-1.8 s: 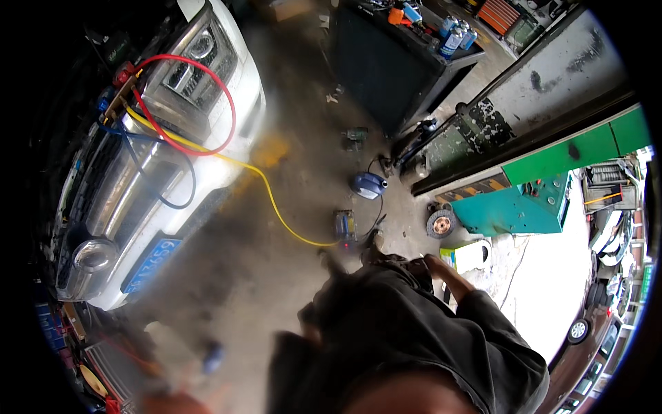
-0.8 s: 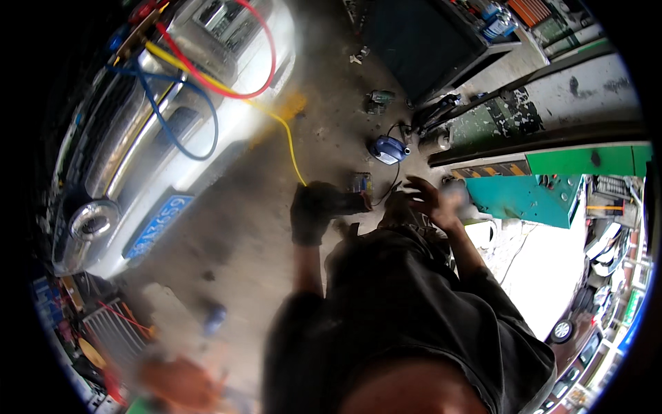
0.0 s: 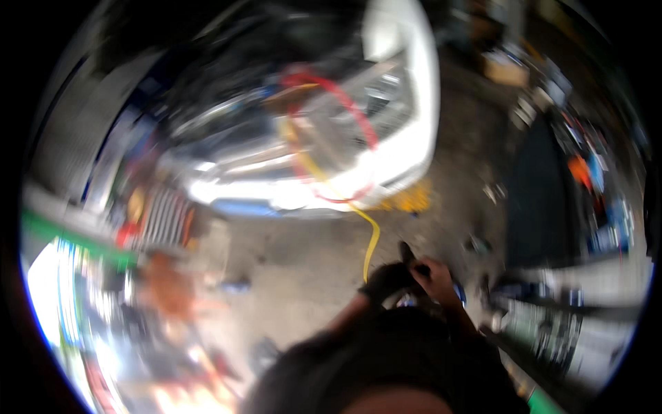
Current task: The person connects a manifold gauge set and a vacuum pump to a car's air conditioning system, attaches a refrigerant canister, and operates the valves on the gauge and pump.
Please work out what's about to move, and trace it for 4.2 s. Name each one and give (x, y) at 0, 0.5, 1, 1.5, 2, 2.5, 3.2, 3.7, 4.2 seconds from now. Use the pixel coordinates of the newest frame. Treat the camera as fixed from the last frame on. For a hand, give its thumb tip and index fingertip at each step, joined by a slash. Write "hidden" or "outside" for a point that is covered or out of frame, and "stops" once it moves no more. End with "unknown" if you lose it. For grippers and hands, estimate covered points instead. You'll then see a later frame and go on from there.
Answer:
left hand: (410, 281)/(412, 277) (384, 257)/(382, 254) (371, 282)/(370, 273) (375, 274)/(375, 264) (370, 258)/(367, 249) (409, 271)/(409, 264) (413, 276)/(412, 272) (388, 262)/(385, 260) (405, 294)/(407, 291)
right hand: (416, 270)/(417, 264) (404, 281)/(398, 271) (361, 259)/(353, 256) (365, 255)/(357, 244) (377, 238)/(364, 231) (370, 227)/(364, 213) (381, 217)/(374, 210) (383, 260)/(380, 255) (377, 258)/(385, 244)

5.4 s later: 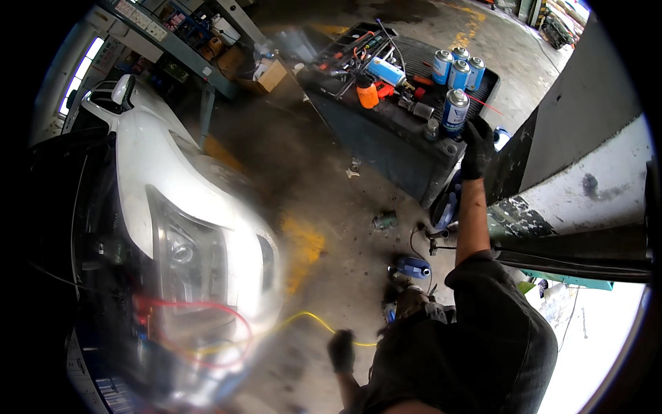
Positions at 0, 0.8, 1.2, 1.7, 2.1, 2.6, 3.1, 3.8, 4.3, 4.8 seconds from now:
blue and white refrigerant can: (386, 71) (392, 55) (295, 259) (307, 403) (315, 401) (319, 391) (330, 402) (323, 371) (318, 360) (325, 350)
brass can tap valve with red knob: (396, 90) (392, 86) (349, 267) (284, 375) (299, 371) (297, 361) (298, 380) (302, 337) (301, 318) (307, 302)
left hand: (351, 336)/(352, 338) (347, 379)/(348, 381) (319, 357)/(298, 347) (322, 405)/(305, 406) (334, 413)/outside (334, 400)/(308, 403) (340, 407)/(328, 383) (327, 391)/(317, 381) (330, 390)/(309, 383) (326, 386)/(312, 376)
right hand: (471, 124)/(473, 118) (389, 69)/(398, 57) (325, 214)/(311, 211) (302, 380)/(308, 385) (294, 370)/(312, 378) (298, 364)/(312, 366) (303, 387)/(311, 385) (305, 339)/(311, 340) (320, 334)/(303, 324) (321, 315)/(313, 307)

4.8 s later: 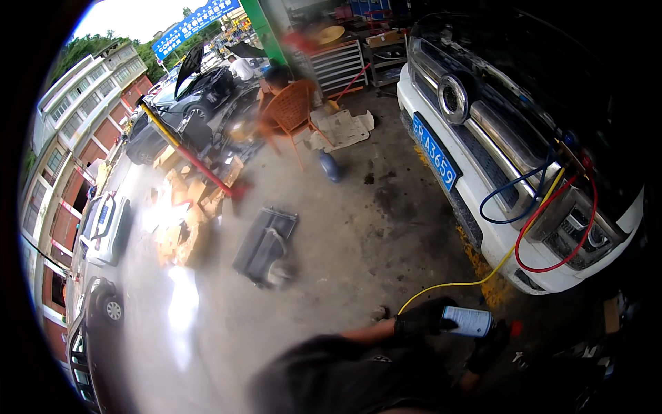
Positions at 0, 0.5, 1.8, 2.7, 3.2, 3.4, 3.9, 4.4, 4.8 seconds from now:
blue and white refrigerant can: (467, 322) (465, 328) (424, 368) (477, 370) hidden outside stops
brass can tap valve with red knob: (509, 327) (508, 329) (454, 338) (458, 321) (456, 319) (440, 313) (452, 319) stops
left hand: (451, 322)/(456, 302) (453, 327)/(458, 310) (444, 329)/(439, 343) (445, 347)/(447, 341) (442, 342)/(444, 335) (430, 332)/(432, 329) (449, 322)/(445, 323) (445, 341)/(444, 338) (444, 340)/(454, 332)
right hand: (490, 329)/(496, 322) (481, 331)/(499, 324) (453, 339)/(443, 347) (461, 372)/(489, 357) unknown

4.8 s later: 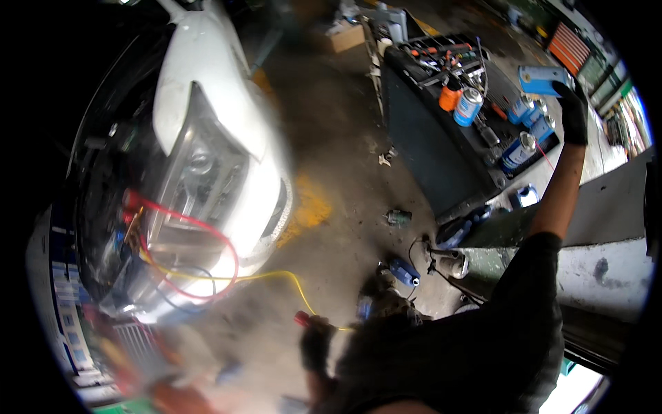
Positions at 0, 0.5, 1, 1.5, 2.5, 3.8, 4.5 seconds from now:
brass can tap valve with red knob: (307, 321) (263, 336) (256, 369) (261, 362) (247, 366) (249, 376) (243, 390)
blue and white refrigerant can: (544, 81) (317, 300) (292, 357) (291, 353) (280, 351) (292, 359) (291, 366)
left hand: (330, 328)/(321, 319) (265, 337)/(267, 325) (257, 367)/(257, 359) (260, 357)/(264, 352) (246, 364)/(247, 357) (249, 377)/(251, 365) (244, 390)/(243, 377)
right hand: (558, 85)/(556, 76) (322, 303)/(307, 296) (299, 382)/(273, 358) (301, 378)/(276, 358) (288, 364)/(284, 355) (301, 380)/(285, 357) (310, 378)/(286, 357)

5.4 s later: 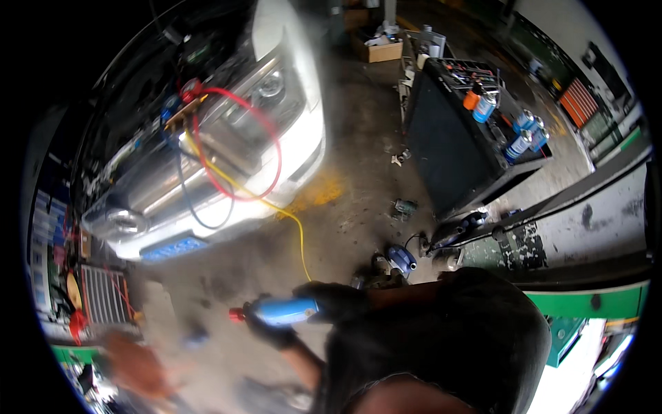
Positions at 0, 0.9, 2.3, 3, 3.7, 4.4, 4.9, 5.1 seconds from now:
brass can tap valve with red knob: (242, 315) (239, 303) (228, 316) (231, 313) (230, 309) (233, 310) (236, 313) (242, 306)
left hand: (247, 311)/(255, 303) (242, 298)/(250, 288) (231, 312)/(234, 300) (235, 309)/(238, 298) (234, 307)/(239, 294) (236, 308)/(241, 297) (237, 309)/(244, 296) (238, 308)/(250, 295)
right hand: (312, 322)/(295, 290) (306, 317)/(292, 277) (318, 321)/(298, 282) (314, 317)/(295, 284) (320, 291)/(304, 308) (317, 313)/(299, 280) (307, 307)/(295, 282) (317, 305)/(301, 289)

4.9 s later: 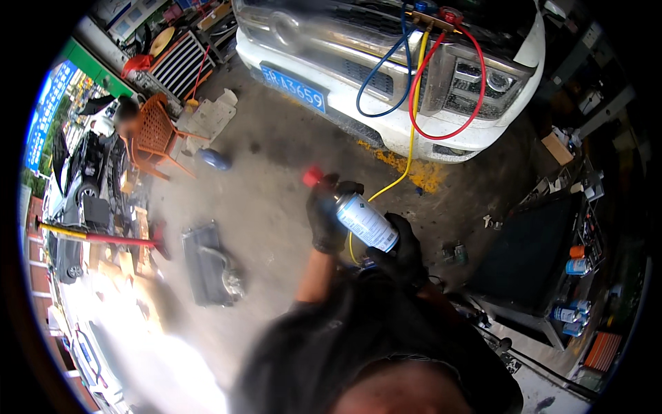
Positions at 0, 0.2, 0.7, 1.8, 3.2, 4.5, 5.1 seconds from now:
brass can tap valve with red knob: (319, 182) (325, 183) (339, 184) (343, 176) (426, 212) (449, 232) (450, 217)
blue and white refrigerant can: (366, 223) (367, 225) (375, 227) (372, 224) (404, 236) (407, 271) (415, 251)
left hand: (325, 181)/(339, 179) (321, 181)/(339, 183) (341, 181)/(351, 184) (343, 181)/(357, 168) (408, 254)/(398, 226) (401, 297)/(423, 268) (413, 271)/(418, 247)
right hand: (378, 241)/(389, 215) (386, 247)/(384, 224) (377, 255)/(388, 223) (381, 242)/(378, 220) (414, 219)/(403, 216) (442, 230)/(426, 224) (436, 226)/(423, 219)

